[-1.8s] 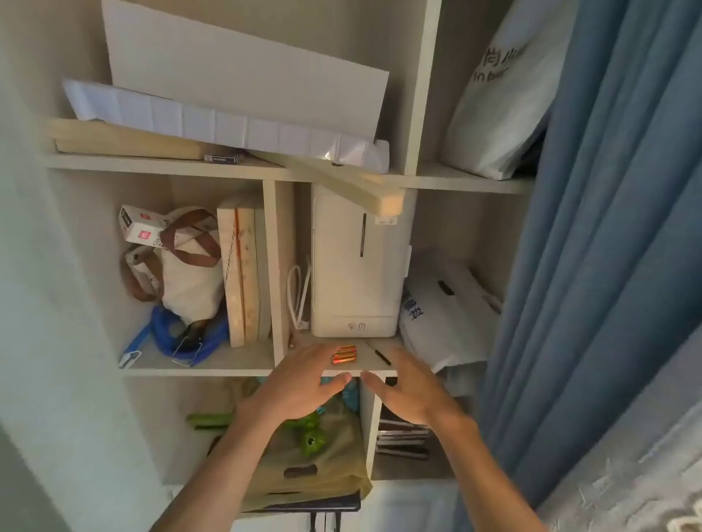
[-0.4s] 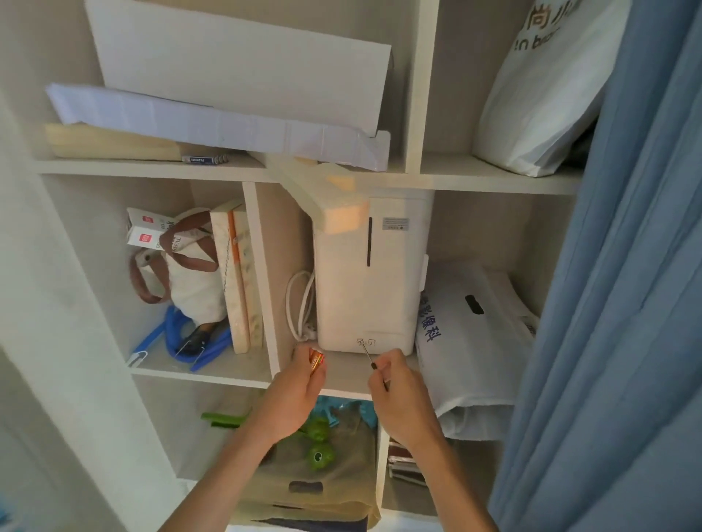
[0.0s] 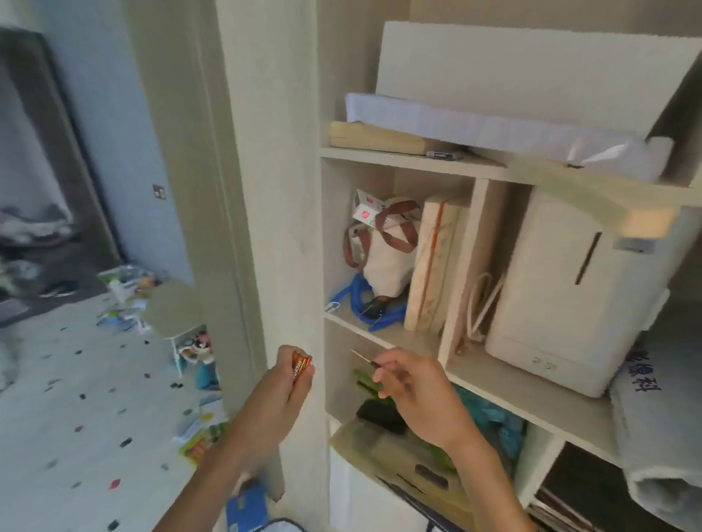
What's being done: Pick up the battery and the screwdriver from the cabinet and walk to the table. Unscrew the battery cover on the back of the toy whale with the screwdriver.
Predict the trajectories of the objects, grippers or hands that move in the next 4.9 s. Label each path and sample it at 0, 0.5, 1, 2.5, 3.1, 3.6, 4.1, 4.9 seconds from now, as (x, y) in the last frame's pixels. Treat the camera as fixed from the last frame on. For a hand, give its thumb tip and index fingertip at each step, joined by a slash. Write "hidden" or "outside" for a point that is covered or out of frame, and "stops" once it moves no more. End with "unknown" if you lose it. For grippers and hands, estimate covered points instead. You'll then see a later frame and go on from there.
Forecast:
small black screwdriver: (372, 363) (14, 364) outside outside (52, 194) (116, 219) (157, 284) (166, 297)
orange battery: (301, 362) outside outside outside (28, 189) (105, 210) (158, 281) (165, 292)
orange battery: (301, 365) outside outside outside (28, 190) (105, 210) (157, 282) (164, 293)
orange battery: (299, 369) outside outside outside (28, 191) (105, 212) (157, 283) (164, 295)
left hand: (312, 364)/(309, 370) outside outside outside (28, 190)/(28, 191) (105, 212)/(105, 212) (156, 283)/(158, 283) (163, 296)/(170, 294)
right hand: (383, 372)/(374, 373) (28, 379)/(20, 384) outside outside (53, 197)/(53, 198) (115, 221)/(115, 221) (156, 286)/(156, 285) (165, 299)/(165, 298)

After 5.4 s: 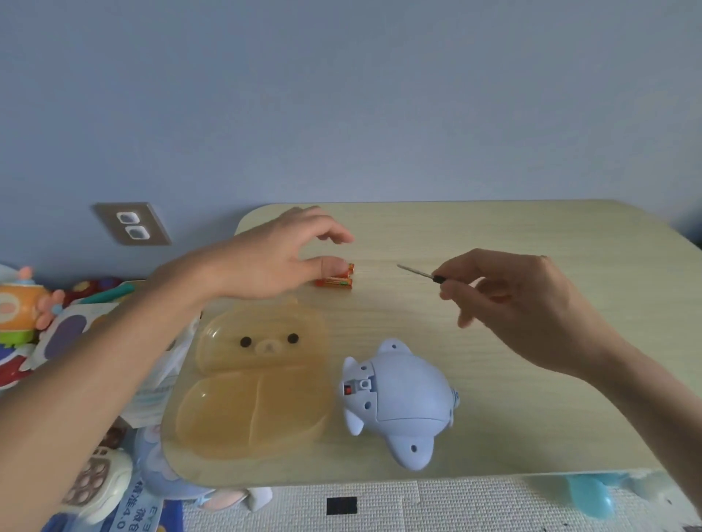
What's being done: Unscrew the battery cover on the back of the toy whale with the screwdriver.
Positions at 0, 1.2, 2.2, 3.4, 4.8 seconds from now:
small black screwdriver: (437, 279) (448, 368) (443, 356) (446, 359) (482, 350)
light blue toy whale: (400, 400) (404, 397) (397, 385) stops
left hand: (350, 263)/(354, 240) (382, 437)/(394, 360) (384, 420)/(391, 348) (387, 418)/(394, 350) (386, 433)/(395, 364)
right hand: (449, 286)/(441, 288) (472, 375)/(460, 371) (468, 353)/(466, 347) (468, 358)/(459, 377) (459, 380)/(437, 327)

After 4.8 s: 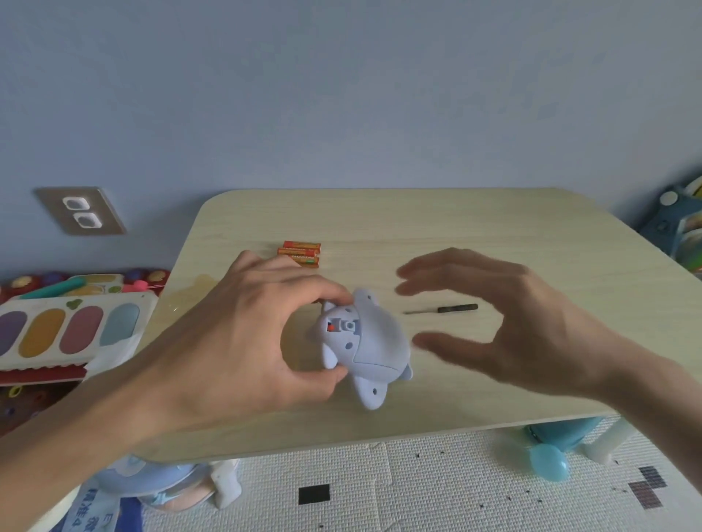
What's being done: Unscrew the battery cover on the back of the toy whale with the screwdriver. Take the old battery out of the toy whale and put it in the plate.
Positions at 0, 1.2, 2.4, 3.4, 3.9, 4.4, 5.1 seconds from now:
light blue toy whale: (365, 346) (359, 349) (386, 339) (391, 350) stops
light blue battery cover: (381, 340) (477, 267) (514, 317) stops
dark blue battery: hidden (380, 325) (380, 325) (380, 325) (375, 326) (235, 276) (189, 373)
left hand: (352, 388)/(361, 325) (330, 391)/(345, 317) (377, 421)/(370, 315) (393, 333)/(382, 314) (384, 328)/(400, 314) (249, 281)/(258, 253) (233, 372)/(246, 359)
right hand: (421, 338)/(400, 291) (477, 304)/(469, 234) (416, 340)/(419, 332) (416, 342)/(422, 338) (416, 346)/(424, 339) (406, 346)/(417, 326) (425, 356)/(430, 344)

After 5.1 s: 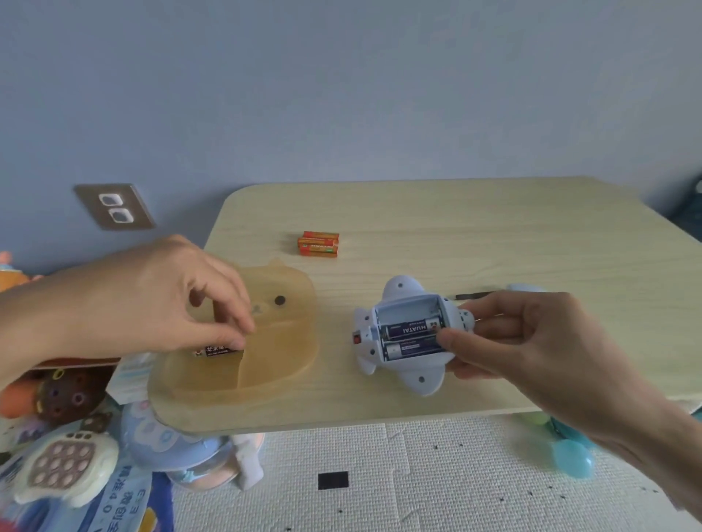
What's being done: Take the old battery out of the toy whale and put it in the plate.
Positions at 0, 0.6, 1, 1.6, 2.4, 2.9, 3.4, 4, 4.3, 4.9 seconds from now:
light blue toy whale: (410, 335) (394, 333) (397, 344) (396, 347) (411, 343) (415, 351) (418, 360) (410, 337) (420, 326) (433, 348)
dark blue battery: (410, 328) (410, 328) (410, 328) (409, 339) (379, 217) (195, 370) (220, 360) stops
left hand: (258, 351)/(270, 338) (379, 369)/(386, 287) (386, 373)/(399, 300) (389, 372)/(404, 321) (400, 377)/(391, 303) unknown
right hand: (443, 339)/(448, 329) (436, 338)/(440, 284) (410, 393)/(378, 333) (400, 396)/(375, 339) (380, 229)/(378, 224) (190, 366)/(204, 354) (208, 337)/(214, 335) (452, 346)/(440, 335) (454, 382)/(452, 300) (463, 379)/(439, 300)

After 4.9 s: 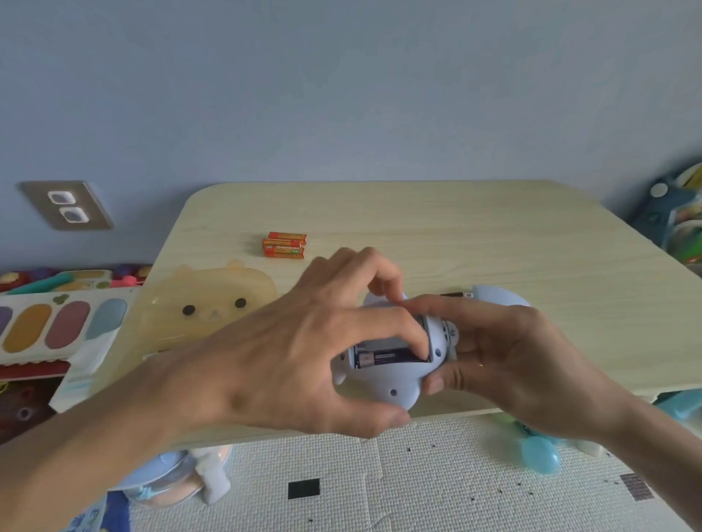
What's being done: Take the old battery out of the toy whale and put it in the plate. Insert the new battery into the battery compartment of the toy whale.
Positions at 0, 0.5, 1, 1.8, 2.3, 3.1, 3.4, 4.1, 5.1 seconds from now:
light blue toy whale: (395, 351) (403, 350) (391, 350) (371, 337) (387, 330) (389, 326) (389, 326) (390, 330) (391, 332)
dark blue battery: (386, 355) (387, 357) (387, 345) (166, 381) (164, 390) stops
orange battery: (286, 236) (286, 236) (286, 236) (286, 236) (286, 236) (292, 239) (295, 228) (396, 303) (396, 311)
left hand: (406, 422)/(424, 358) (421, 365)/(423, 362) (401, 356)/(388, 333) (166, 402)/(185, 370) (263, 233)/(266, 227) (287, 235)/(292, 228) (290, 231)/(290, 229) (386, 312)/(380, 301) (392, 301)/(375, 286)
right hand: (425, 382)/(401, 302) (417, 383)/(396, 322) (408, 379)/(387, 319) (413, 394)/(384, 313) (423, 388)/(405, 304) (419, 372)/(404, 296) (420, 371)/(405, 297) (418, 370)/(427, 310) (417, 369)/(428, 309)

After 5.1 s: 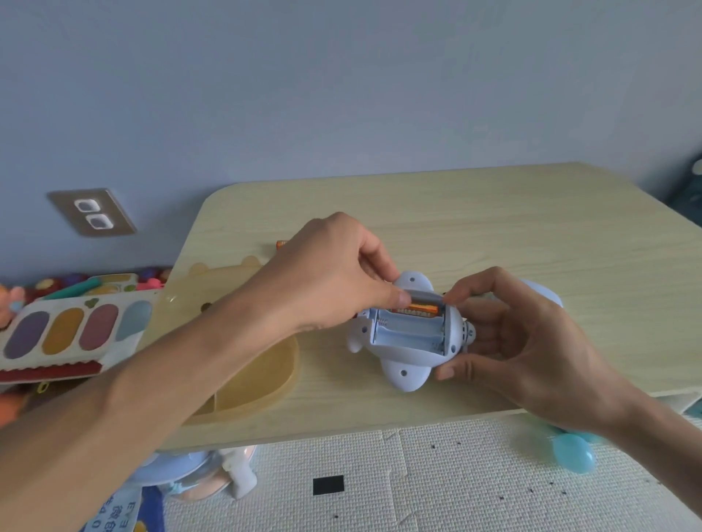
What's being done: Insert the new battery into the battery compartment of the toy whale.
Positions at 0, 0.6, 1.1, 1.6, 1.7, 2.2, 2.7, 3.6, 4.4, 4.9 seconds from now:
orange battery: (297, 244) (297, 244) (304, 228) (426, 305) (425, 313) (427, 320) (414, 316) stops
orange battery: (297, 253) (297, 253) (297, 253) (297, 253) (297, 253) (297, 253) (297, 253) (396, 319) (408, 333) (414, 332)
left hand: (411, 298)/(392, 282) (288, 232)/(293, 225) (295, 231)/(306, 224) (415, 313)/(439, 296) (414, 318)/(442, 306) (422, 321)/(421, 325) (307, 242)/(308, 233) (387, 324)/(407, 307) (392, 330)/(407, 283) (376, 358)/(404, 279)
right hand: (439, 368)/(449, 305) (436, 364)/(443, 297) (441, 366)/(447, 306) (437, 359)/(445, 299) (436, 350)/(444, 298) (442, 335)/(446, 299) (448, 340)/(450, 296) (446, 340)/(452, 298) (443, 348)/(452, 301) (455, 350)/(458, 303)

